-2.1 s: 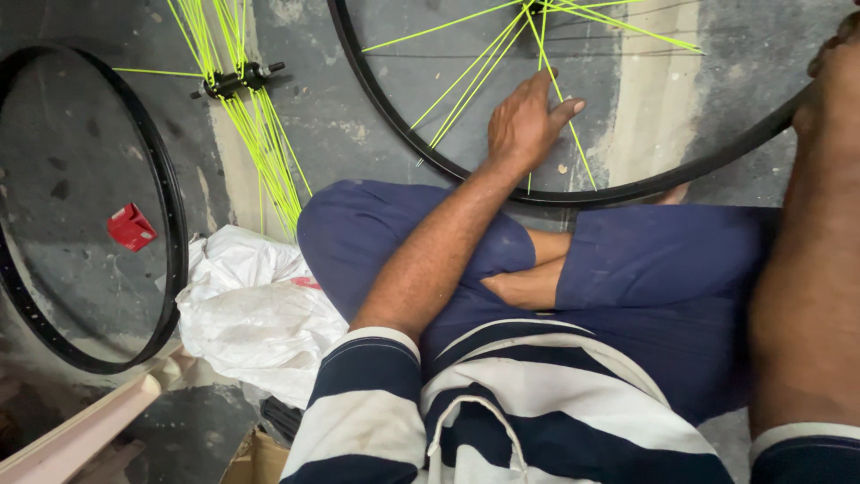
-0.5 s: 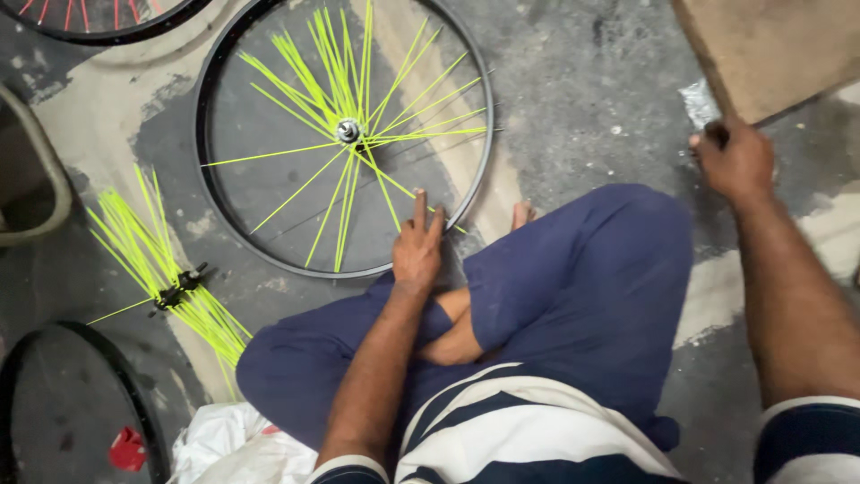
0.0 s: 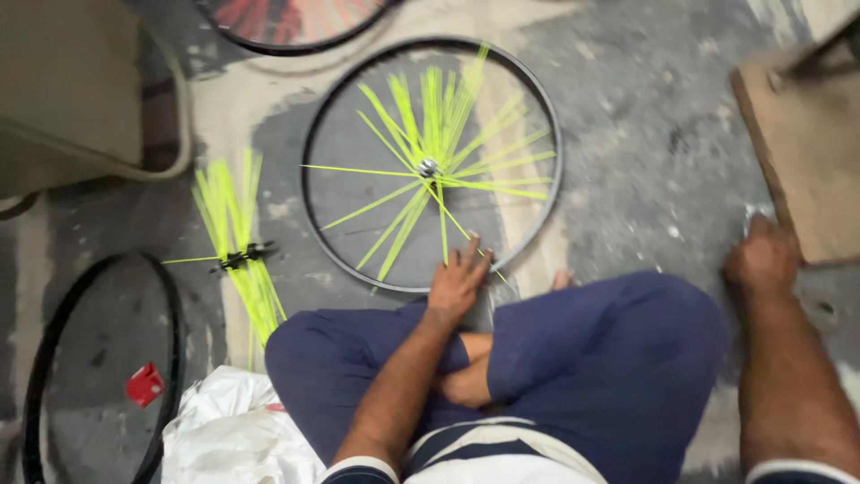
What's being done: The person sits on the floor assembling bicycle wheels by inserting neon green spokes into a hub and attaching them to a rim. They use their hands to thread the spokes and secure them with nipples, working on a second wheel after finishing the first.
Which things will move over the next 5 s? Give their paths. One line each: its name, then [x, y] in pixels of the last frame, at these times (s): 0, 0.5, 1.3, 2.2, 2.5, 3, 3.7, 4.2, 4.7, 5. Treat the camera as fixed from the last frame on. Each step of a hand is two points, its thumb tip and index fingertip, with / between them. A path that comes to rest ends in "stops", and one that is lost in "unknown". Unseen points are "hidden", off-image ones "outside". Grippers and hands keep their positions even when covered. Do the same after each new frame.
small clear plastic packet: [757, 219] [718, 233] [510, 270] [478, 306] [481, 308] [476, 304] [474, 288] [463, 261] [452, 234] [472, 229]
orange-handled scissors: hidden hidden hidden hidden hidden hidden [714, 409] [712, 420] [769, 383] [541, 362]
left hand: [479, 278]/[489, 250] [482, 285]/[490, 253] [503, 273]/[506, 253] [470, 284]/[476, 280] [482, 292]/[486, 286] [486, 291]/[482, 284] [474, 284]/[473, 276] [458, 260]/[464, 255] [447, 234]/[451, 218] [466, 232]/[471, 213]
right hand: [739, 239]/[752, 228] [703, 251]/[741, 211] [525, 267]/[524, 261] [691, 364]/[697, 354] [665, 374]/[678, 359] [675, 378]/[693, 352] [708, 424]/[713, 408] [707, 423]/[736, 410] [788, 396]/[757, 375] [561, 374]/[522, 362]

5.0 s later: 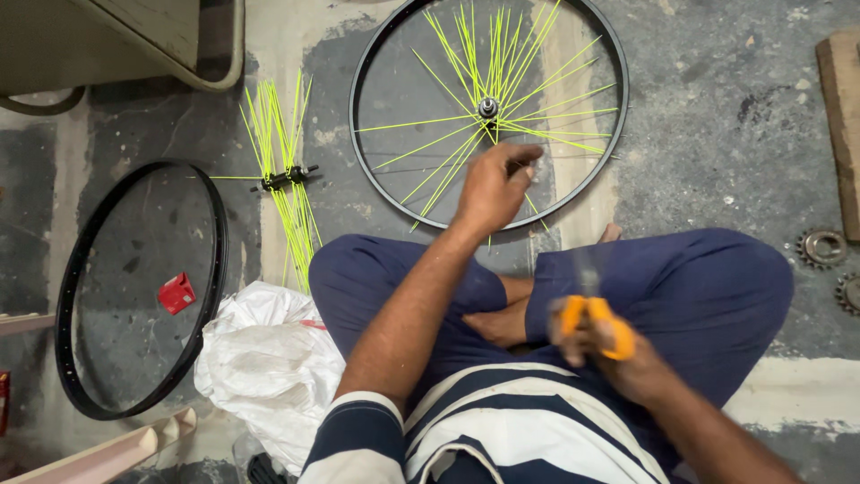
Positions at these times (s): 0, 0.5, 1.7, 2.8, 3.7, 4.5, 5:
small clear plastic packet: [535, 169] [560, 196] [540, 212] [569, 230] [586, 248] [688, 210] [732, 195]
orange-handled scissors: [591, 309] [567, 239] [835, 324] [754, 379] stops
left hand: [529, 171]/[536, 152] [561, 198]/[570, 176] [543, 208]/[547, 191] [557, 227]/[572, 203] [510, 175]/[513, 176] [508, 220]/[507, 215] [509, 219]/[508, 214]
right hand: [613, 322]/[565, 313] [565, 262]/[531, 265] [784, 340]/[815, 329] [566, 236]/[562, 210] [596, 232]/[584, 239] [730, 200]/[740, 197] [730, 209]/[745, 187]

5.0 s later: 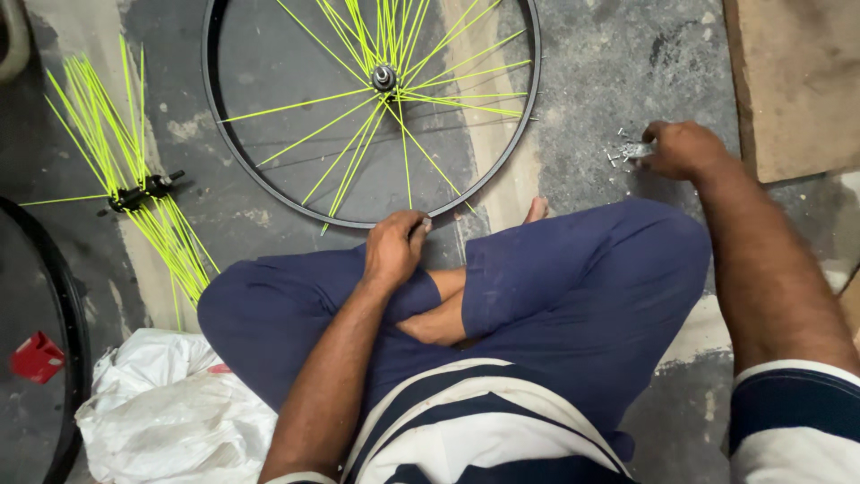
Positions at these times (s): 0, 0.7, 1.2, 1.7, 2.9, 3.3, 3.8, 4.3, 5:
small clear plastic packet: [637, 151] [675, 143] [671, 160] [666, 181] [439, 210] [437, 215] [419, 238] hidden hidden
left hand: [426, 225]/[424, 218] [428, 229]/[423, 220] [426, 232]/[423, 226] [423, 240]/[424, 227] [432, 231]/[417, 198] [425, 224]/[422, 208] [417, 241]/[405, 204] [420, 214]/[407, 177] [424, 211]/[443, 170]
right hand: [637, 166]/[648, 141] [675, 147]/[670, 134] [637, 203]/[633, 173] [666, 167]/[672, 157] [449, 217]/[440, 191] [444, 217]/[444, 192] [428, 249]/[420, 231] [604, 42]/[619, 26] [613, 176]/[604, 148]

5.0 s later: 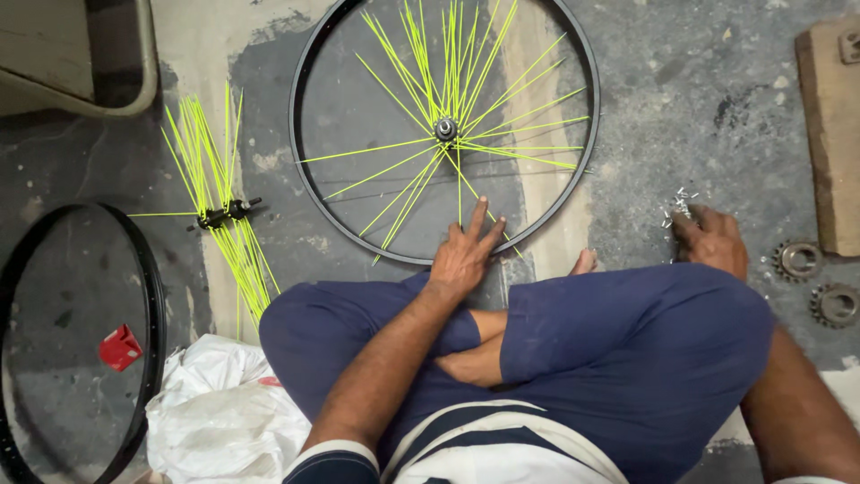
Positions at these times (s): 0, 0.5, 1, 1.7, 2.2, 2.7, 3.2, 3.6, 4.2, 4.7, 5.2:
black bicycle rim with silver edge: [445, 121] [445, 115] [429, 91] [420, 96] stops
hub with neon green spokes: [446, 132] [450, 130] [420, 117] [428, 110] stops
pile of silver spoke nipples: [683, 210] [683, 234] stops
handful of silver spoke nipples: hidden [716, 240] [639, 254] [535, 271] [541, 260] [539, 259] stops
left hand: [479, 256]/[504, 220] [496, 253]/[506, 221] [482, 227]/[483, 193] [487, 221]/[483, 184] stops
right hand: [682, 246]/[676, 216] [724, 229]/[722, 221] [748, 203]/[745, 195] [529, 246]/[528, 243] [536, 233]/[538, 233] [536, 238]/[537, 230] [536, 230]/[534, 229] [539, 222]/[531, 235] stops

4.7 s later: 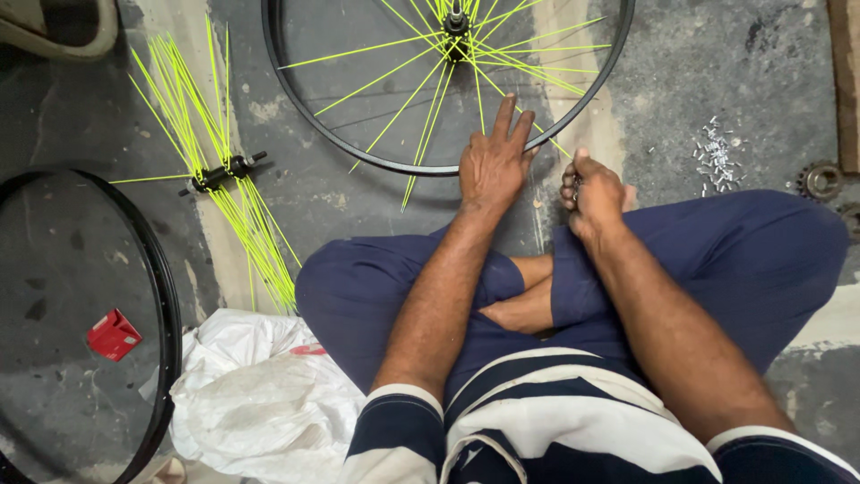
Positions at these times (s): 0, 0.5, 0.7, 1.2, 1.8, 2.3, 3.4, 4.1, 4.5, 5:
black bicycle rim with silver edge: [447, 21] [450, 22] [451, 22] [449, 23] [458, 18] [464, 29] [464, 39] stops
handful of silver spoke nipples: [575, 186] [574, 192] [573, 196] [573, 186] [576, 190] [557, 223] [556, 228] [551, 222] [553, 228] [552, 220]
left hand: [533, 153]/[528, 112] [533, 154]/[528, 113] [533, 154]/[530, 113] [535, 155]/[525, 112] [508, 161]/[508, 150] [523, 152]/[519, 142] [526, 152]/[523, 141] stops
right hand: [587, 149]/[572, 171] [586, 149]/[571, 173] [585, 153]/[573, 172] [587, 151]/[570, 173] [581, 167]/[571, 167] [552, 196]/[550, 196] [550, 203]/[552, 198] [561, 192]/[547, 206] stops

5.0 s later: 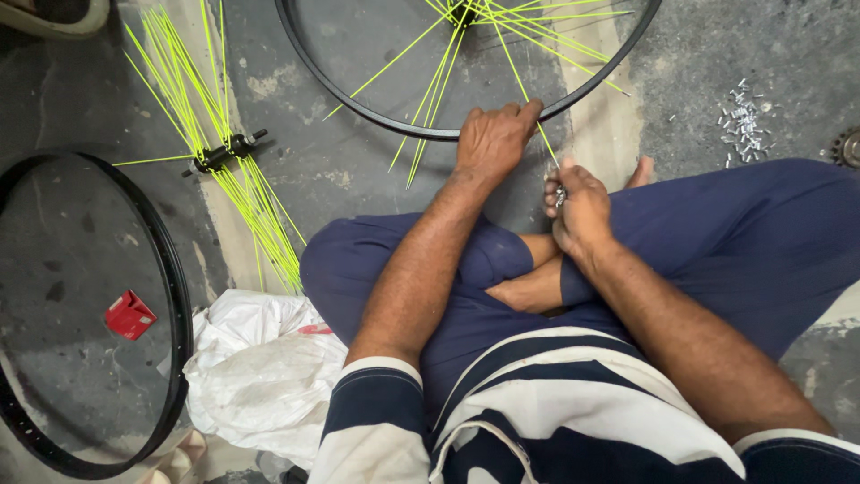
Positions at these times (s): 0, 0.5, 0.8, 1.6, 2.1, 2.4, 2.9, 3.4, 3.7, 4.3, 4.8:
black bicycle rim with silver edge: [468, 7] [466, 8] [466, 7] [468, 0] outside [474, 27] [493, 13] [468, 25] [466, 23] [472, 22] [481, 28]
hub with neon green spokes: [464, 8] [460, 9] [460, 9] [461, 3] [461, 7] [440, 16] [456, 9] [456, 5] [458, 4] [447, 24] [456, 22]
handful of silver spoke nipples: [559, 196] [558, 196] [558, 196] [558, 198] [558, 171] hidden hidden hidden hidden hidden hidden
left hand: [533, 126]/[531, 112] [531, 124]/[529, 112] [532, 123]/[531, 110] [532, 121]/[532, 108] [530, 143]/[532, 123] [547, 154]/[541, 124] [468, 65]/[441, 69] [427, 10]/[437, 12] [430, 1]/outside [398, 21]/[389, 9] [415, 130]/[404, 131]
right hand: [567, 162]/[555, 178] [569, 161]/[554, 179] [568, 158]/[554, 177] [565, 159]/[553, 171] [568, 134]/[552, 154] [575, 130]/[580, 146] [589, 125]/[592, 135] [573, 129]/[575, 140] [574, 127]/[577, 134] [578, 124]/[582, 138] [580, 128]/[590, 146]

